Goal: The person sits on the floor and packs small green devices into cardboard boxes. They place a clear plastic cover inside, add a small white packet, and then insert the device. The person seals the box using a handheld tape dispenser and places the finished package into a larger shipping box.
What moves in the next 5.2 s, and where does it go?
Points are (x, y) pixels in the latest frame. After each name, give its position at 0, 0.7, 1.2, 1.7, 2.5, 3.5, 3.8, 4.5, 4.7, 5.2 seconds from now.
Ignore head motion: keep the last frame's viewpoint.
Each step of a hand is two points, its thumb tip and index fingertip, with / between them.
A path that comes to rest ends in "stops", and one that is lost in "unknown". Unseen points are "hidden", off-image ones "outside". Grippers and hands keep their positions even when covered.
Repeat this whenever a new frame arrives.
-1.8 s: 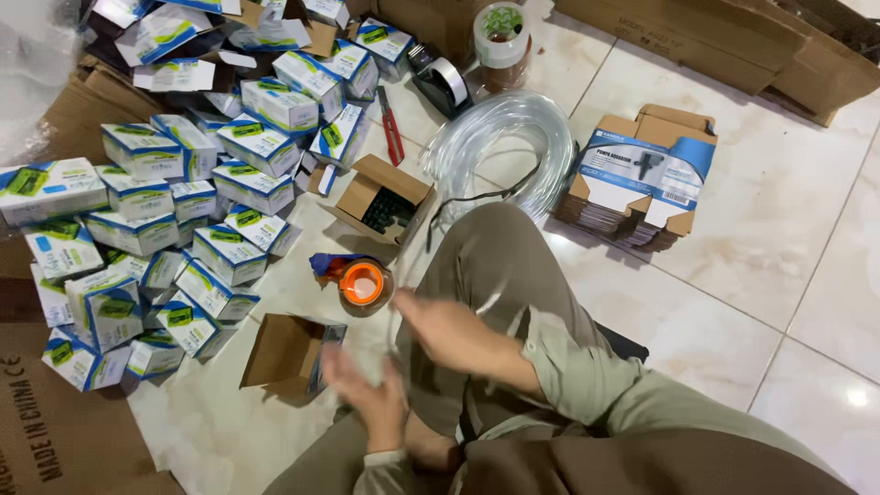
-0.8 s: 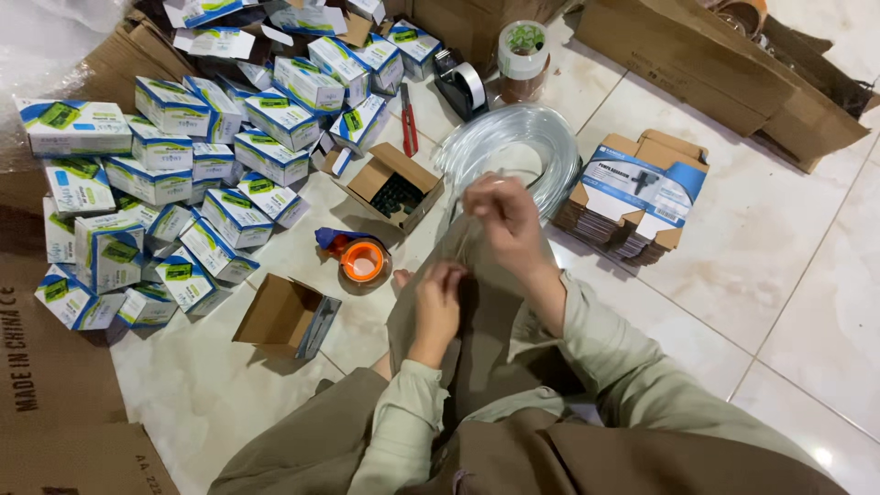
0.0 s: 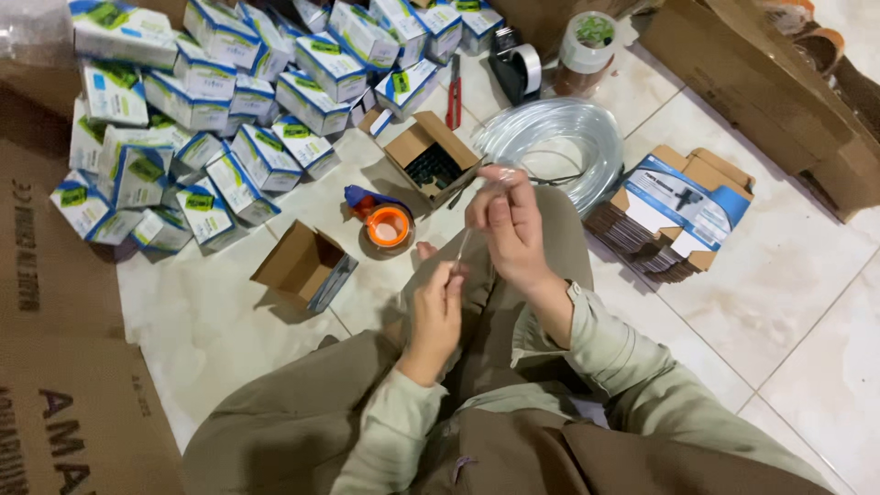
blue cardboard box with brown interior: (307, 268) (307, 268) (307, 268) (299, 255) (306, 265) (295, 274) (295, 262) (295, 255) (293, 262) (284, 262)
short piece of clear tubing: (474, 220) (324, 303) (287, 290) (287, 285) hidden (307, 278) stops
small dark air stone: hidden hidden hidden hidden hidden hidden hidden (420, 173) (368, 223) (306, 279)
left hand: (455, 275)/(466, 275) (295, 308)/(321, 296) (253, 299)/(250, 266) (277, 298)/(261, 286) (287, 289)/(277, 291) (275, 298)/(258, 294) (246, 292)/(247, 283) (256, 278)/(263, 270) (253, 292)/(263, 285) (240, 294)/(245, 285)
right hand: (502, 197)/(483, 170) (333, 296)/(332, 318) (282, 286)/(271, 286) (296, 288)/(292, 292) (326, 281)/(329, 280) (436, 132)/(436, 132) (438, 184)/(431, 171) (406, 161)/(405, 158) (352, 209)/(347, 205) (318, 195)/(308, 175)

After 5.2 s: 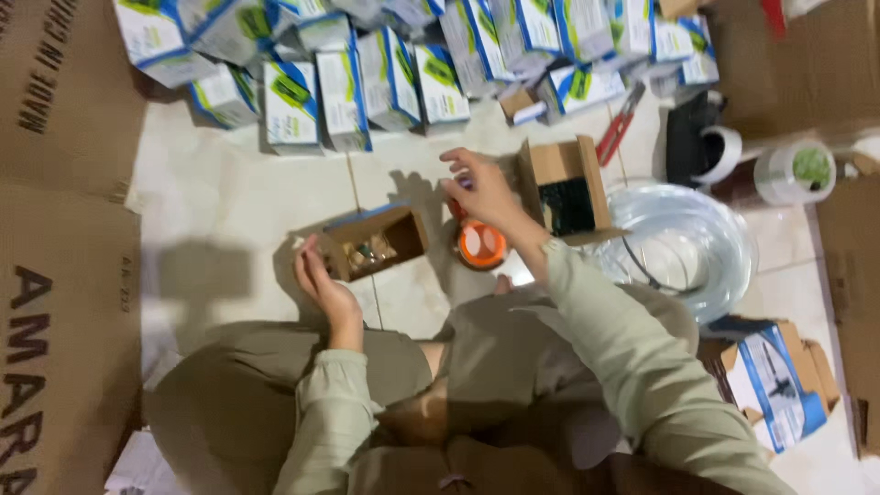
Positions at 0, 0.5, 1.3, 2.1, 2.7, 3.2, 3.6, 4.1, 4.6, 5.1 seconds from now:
white, blue and green pump box: (389, 80) (393, 75) (475, 399) (425, 366) (394, 355) (407, 341) (406, 344) (430, 366) (436, 367) (439, 316)
green air pump: hidden hidden hidden hidden hidden hidden (425, 349) (447, 380) (450, 381) hidden
left hand: (305, 251)/(312, 239) (298, 264)/(306, 254) (410, 350)/(427, 300) (427, 398)/(418, 335) (425, 412)/(370, 340) (408, 370)/(380, 330) (416, 369)/(384, 313) (434, 400)/(412, 328) (447, 407)/(428, 317) (348, 395)/(351, 294)
right hand: (441, 185)/(442, 157) (388, 117)/(382, 101) (505, 430)/(490, 382) (424, 379)/(439, 351) (435, 350)/(430, 322) (430, 373)/(425, 355) (437, 398)/(449, 390) (449, 422)/(430, 359) (447, 467)/(430, 323) (488, 280)/(509, 266)

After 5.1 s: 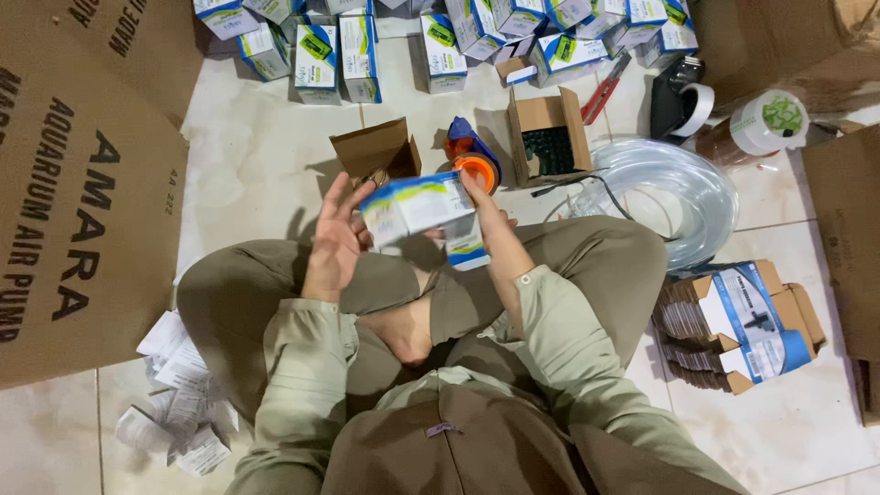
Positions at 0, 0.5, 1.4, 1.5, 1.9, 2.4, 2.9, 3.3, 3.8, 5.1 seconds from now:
white, blue and green pump box: (419, 210) (368, 213) (348, 223) (347, 222) (346, 224) (344, 220) (342, 219) (334, 215) (329, 214) (312, 196)
green air pump: hidden hidden hidden hidden hidden hidden hidden (391, 259) (384, 257) (381, 179)
left hand: (330, 235)/(342, 177) (360, 226)/(309, 186) (292, 222)/(276, 190) (290, 223)/(275, 191) (281, 224)/(272, 194) (283, 218)/(278, 194) (287, 210)/(287, 190) (282, 219)/(304, 192) (283, 213)/(312, 192) (274, 160)/(304, 153)
right hand: (456, 166)/(487, 182) (413, 204)/(395, 209) (400, 239)/(391, 231) (401, 242)/(397, 234) (397, 245)/(394, 230) (386, 237)/(388, 232) (382, 246)/(385, 238) (375, 239)/(384, 235) (393, 254)/(374, 238) (394, 204)/(378, 151)

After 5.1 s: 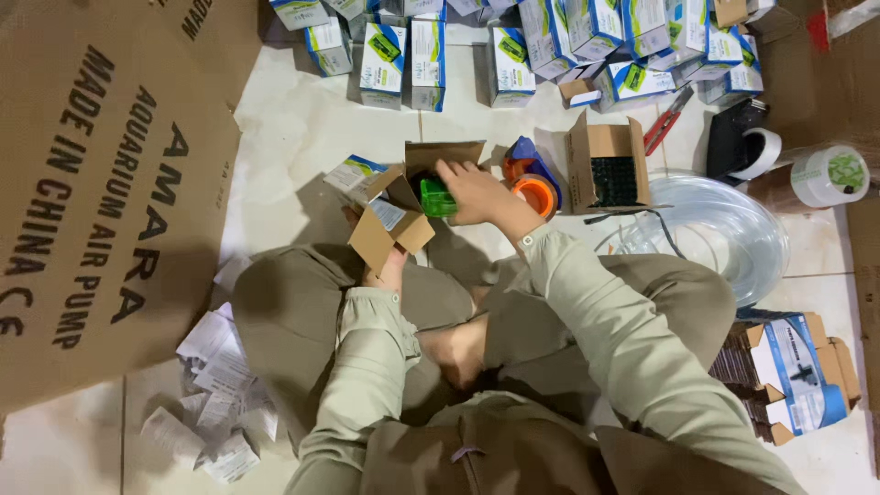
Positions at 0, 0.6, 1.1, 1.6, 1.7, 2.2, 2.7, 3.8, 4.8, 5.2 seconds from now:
white, blue and green pump box: (384, 216) (378, 204) (380, 208) (387, 193) (407, 213) (464, 283) (483, 300) (460, 299) (288, 241) (321, 216)
white paper leaflet: (386, 213) (380, 204) (381, 207) hidden hidden hidden hidden hidden (448, 266) (451, 263)
left hand: (356, 177)/(377, 169) (368, 170)/(381, 170) (376, 171)/(380, 175) (375, 163)/(368, 166) (376, 172)/(366, 174) (466, 289)/(463, 241) (455, 329)/(472, 255) (464, 321)/(450, 228) (262, 251)/(267, 240) (312, 213)/(298, 208)
right hand: (449, 224)/(438, 168) (443, 189)/(442, 183) (444, 207)/(436, 197) (458, 220)/(447, 190) (469, 203)/(453, 185) (459, 285)/(465, 260) (539, 242)/(506, 226) (490, 299)/(457, 272) (463, 277)/(452, 260) (439, 245)/(454, 238)

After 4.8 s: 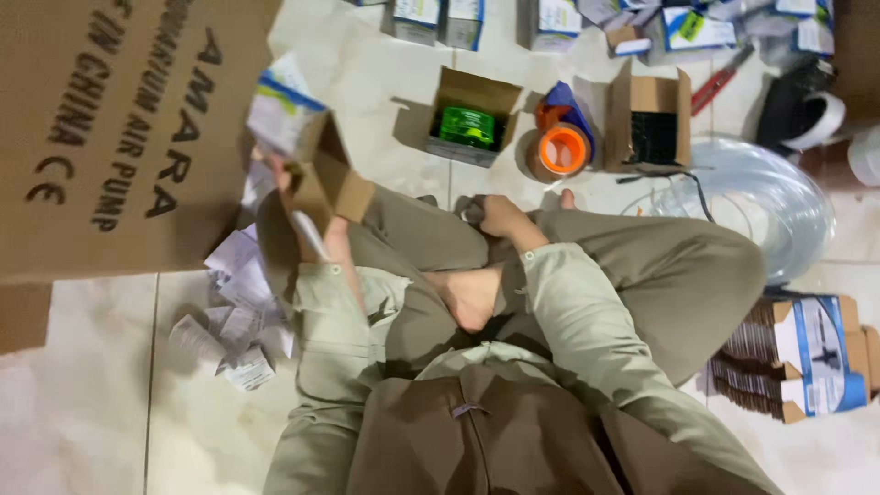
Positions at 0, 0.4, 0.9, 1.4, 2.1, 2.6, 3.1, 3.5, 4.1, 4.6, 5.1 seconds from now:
white, blue and green pump box: (314, 158) (347, 139) (366, 135) (431, 164) outside hidden hidden hidden hidden hidden hidden
white paper leaflet: (470, 210) (472, 191) (221, 247) hidden hidden hidden hidden hidden hidden hidden hidden
orange and blue tape dispenser: (562, 139) (562, 139) (562, 139) (562, 139) (562, 139) (562, 139) (562, 139) (562, 139) (562, 139) (560, 143) (542, 178)
left hand: (287, 165)/(293, 155) (338, 134)/(325, 130) (353, 138)/(338, 136) (409, 158)/(401, 137) (418, 111)/(414, 95) (434, 96)/(425, 91) (435, 140)/(446, 118) (430, 148)/(435, 118) (438, 131)/(446, 110) (473, 122)/(476, 77) (499, 150)/(508, 134)
right hand: (484, 222)/(475, 205) (461, 170)/(478, 164) (220, 247)/(251, 163) (446, 192)/(457, 154) outside (506, 148)/(512, 117) (483, 163)/(506, 126) (473, 153)/(462, 131) (522, 149)/(529, 110) (568, 142)/(574, 104) (542, 163)/(522, 141)

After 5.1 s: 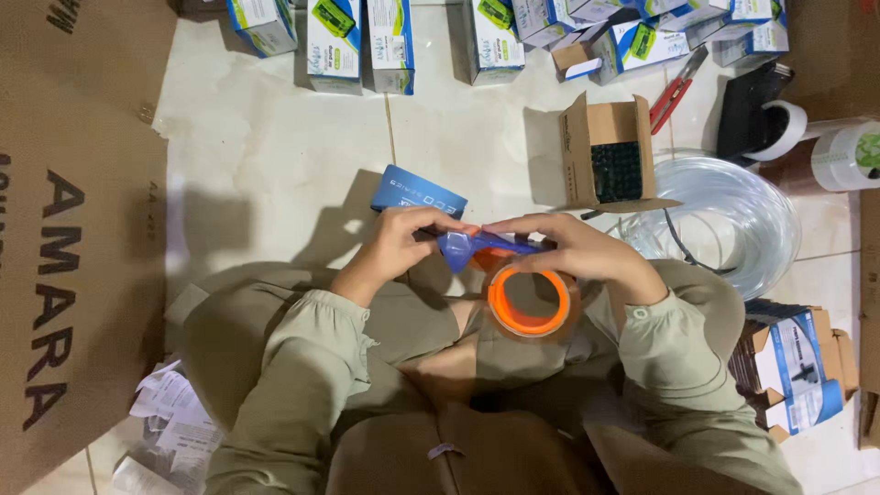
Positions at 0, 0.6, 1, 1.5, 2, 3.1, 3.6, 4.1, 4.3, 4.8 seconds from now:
blue cardboard box with brown interior: (418, 197) (409, 197) (395, 200) (383, 188) (386, 214) (402, 230) (381, 219) (404, 215) (414, 220) (421, 216)
orange and blue tape dispenser: (513, 279) (469, 228) (468, 238) (446, 235) (452, 251) (457, 259) (449, 257) (509, 197) (515, 199) (527, 201)
left hand: (459, 244)/(468, 229) (465, 272)/(471, 185) (435, 269)/(452, 201) (399, 253)/(427, 194) (358, 234)/(371, 175) (404, 270)/(422, 207) (352, 244)/(360, 185) (395, 249)/(375, 199) (410, 252)/(382, 206) (421, 249)/(387, 206)
right hand: (512, 272)/(485, 237) (489, 263)/(471, 227) (488, 278)/(460, 215) (465, 275)/(435, 216) (472, 288)/(445, 237) (472, 296)/(449, 237) (461, 285)/(444, 249) (500, 196)/(515, 151) (523, 174)/(535, 150) (438, 220)/(438, 181)

